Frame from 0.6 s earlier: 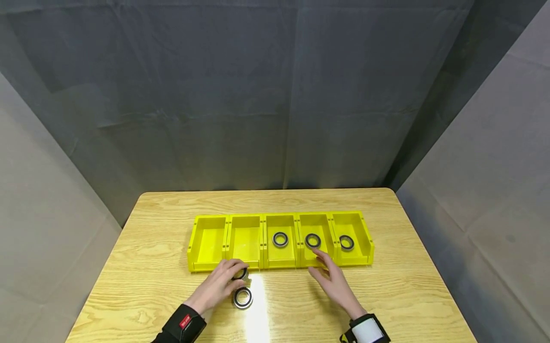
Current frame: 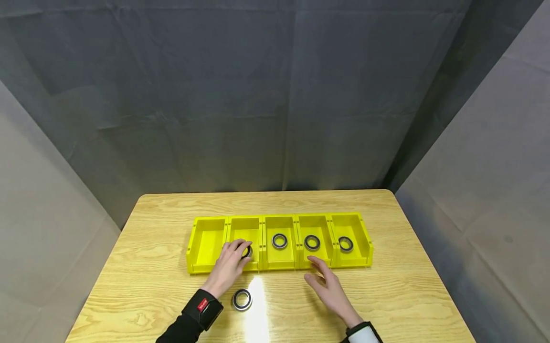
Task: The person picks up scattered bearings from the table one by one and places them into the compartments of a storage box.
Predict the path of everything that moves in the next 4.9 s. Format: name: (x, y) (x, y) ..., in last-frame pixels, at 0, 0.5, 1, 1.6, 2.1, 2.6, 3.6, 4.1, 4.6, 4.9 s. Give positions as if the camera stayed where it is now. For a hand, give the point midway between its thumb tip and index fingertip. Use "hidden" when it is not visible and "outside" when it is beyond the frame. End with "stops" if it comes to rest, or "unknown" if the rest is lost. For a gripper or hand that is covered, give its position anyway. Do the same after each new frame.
left hand: (253, 249) (255, 242) (255, 246) (255, 248) (254, 270) (252, 292) (252, 298) (252, 298) (253, 296) (253, 292)

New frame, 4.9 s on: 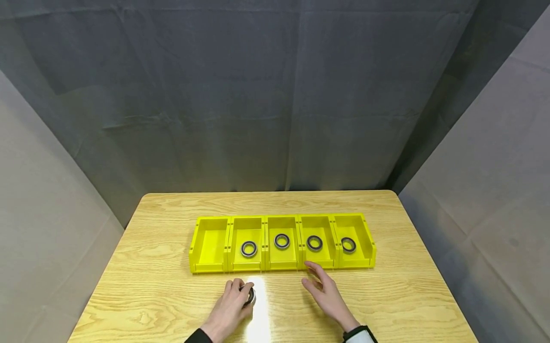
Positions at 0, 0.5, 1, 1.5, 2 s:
black and silver ring bearing: (247, 295) (235, 275) (217, 254) (214, 247) hidden
left hand: (255, 292) (243, 273) (226, 251) (221, 243) unknown

